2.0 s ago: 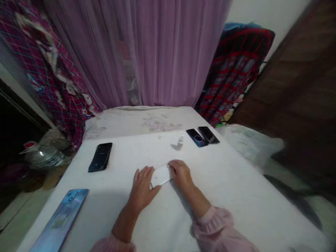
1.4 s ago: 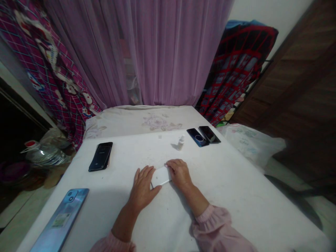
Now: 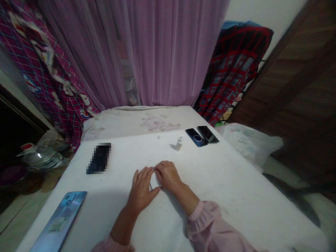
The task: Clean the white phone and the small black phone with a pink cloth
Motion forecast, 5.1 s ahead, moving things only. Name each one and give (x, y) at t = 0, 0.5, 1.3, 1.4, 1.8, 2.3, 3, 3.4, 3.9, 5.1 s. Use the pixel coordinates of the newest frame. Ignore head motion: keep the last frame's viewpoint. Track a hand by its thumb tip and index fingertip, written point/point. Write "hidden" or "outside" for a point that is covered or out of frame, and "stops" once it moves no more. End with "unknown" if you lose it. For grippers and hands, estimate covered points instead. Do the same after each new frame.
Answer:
white phone: (155, 180) (157, 178) (161, 176) (161, 176) (159, 178) (163, 177) (160, 177) stops
small pale wiping cloth: (154, 169) (156, 168) (163, 178) (164, 179) (161, 168) (166, 183) hidden hidden hidden (162, 176)
right hand: (156, 170)/(154, 170) (159, 169)/(158, 169) (165, 179)/(162, 179) (165, 180)/(162, 180) (163, 170)/(160, 170) (169, 185)/(164, 184) (167, 171)/(162, 169) (174, 169)/(170, 167) (171, 172)/(167, 171) (164, 179)/(160, 178)

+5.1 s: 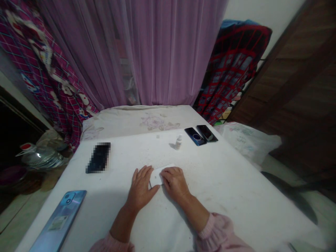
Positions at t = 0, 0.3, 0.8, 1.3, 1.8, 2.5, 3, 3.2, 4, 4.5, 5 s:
white phone: (159, 175) (160, 175) (161, 175) (162, 174) (162, 174) (163, 174) (162, 174) (162, 174) (159, 171) (161, 171) (156, 159)
small pale wiping cloth: (161, 175) (162, 176) (165, 179) (167, 182) (174, 176) (167, 180) (174, 176) (167, 179) (160, 163) (164, 174) hidden
left hand: (155, 184)/(154, 169) (154, 184)/(154, 169) (154, 184)/(154, 169) (155, 183)/(154, 169) (154, 184)/(154, 169) (154, 184)/(154, 168) (154, 184)/(154, 168) (154, 183)/(154, 168) (154, 179)/(153, 165) (155, 179)/(153, 166) (152, 165)/(150, 154)
right hand: (164, 177)/(159, 176) (170, 172)/(166, 171) (171, 174)/(166, 172) (170, 183)/(165, 182) (178, 177)/(173, 177) (168, 181)/(165, 181) (176, 177)/(172, 177) (169, 180)/(165, 180) (163, 164)/(158, 164) (167, 175)/(163, 175) (162, 160)/(158, 160)

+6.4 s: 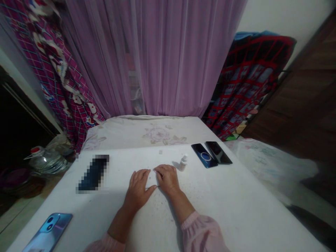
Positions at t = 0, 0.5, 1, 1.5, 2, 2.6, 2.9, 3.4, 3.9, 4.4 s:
small pale wiping cloth: (155, 171) (160, 169) (157, 169) (164, 168) (163, 169) (167, 176) (161, 176) (162, 174) (160, 172) (160, 174)
right hand: (158, 172)/(153, 170) (164, 171)/(159, 169) (160, 171)/(156, 170) (167, 170)/(162, 169) (166, 170)/(162, 169) (171, 179)/(166, 175) (164, 179)/(159, 177) (164, 177)/(159, 175) (163, 174)/(158, 172) (163, 177)/(158, 175)

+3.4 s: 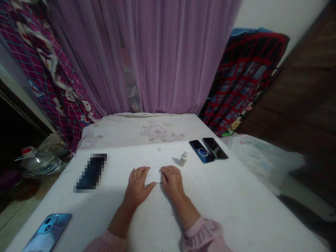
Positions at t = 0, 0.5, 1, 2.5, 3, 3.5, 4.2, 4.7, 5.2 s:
small pale wiping cloth: (161, 171) (158, 169) (159, 171) (162, 173) (159, 178) (168, 178) (168, 178) (169, 174) (160, 177)
right hand: (163, 174)/(158, 172) (162, 171)/(157, 169) (162, 174)/(157, 172) (165, 176)/(161, 173) (162, 182)/(157, 179) (170, 179)/(166, 179) (171, 180)/(166, 179) (173, 176)/(168, 174) (163, 180)/(158, 177)

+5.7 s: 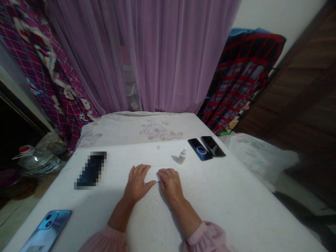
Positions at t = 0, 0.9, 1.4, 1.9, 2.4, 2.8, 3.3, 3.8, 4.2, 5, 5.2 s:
small pale wiping cloth: (158, 174) (164, 172) (159, 172) (159, 166) hidden hidden hidden hidden hidden hidden hidden
right hand: (160, 177)/(156, 174) (167, 174)/(162, 171) (163, 176)/(159, 173) (162, 168)/(158, 166) (162, 174)/(158, 172) (163, 167)/(160, 166) (169, 168)/(165, 166) (170, 173)/(166, 171) (169, 171)/(165, 168) (161, 168)/(157, 167) (164, 167)/(161, 166)

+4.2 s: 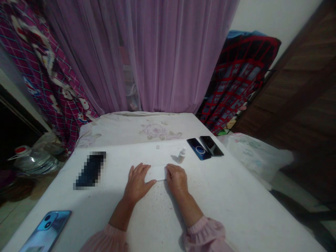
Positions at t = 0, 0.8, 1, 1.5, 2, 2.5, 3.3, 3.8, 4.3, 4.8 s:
right hand: (169, 170)/(165, 168) (161, 167)/(157, 166) (164, 166)/(161, 166) (170, 167)/(165, 167) (173, 177)/(167, 174) (169, 168)/(164, 166) (166, 169)/(162, 167) (159, 173)/(155, 172) (166, 171)/(161, 169) (167, 172)/(163, 170)

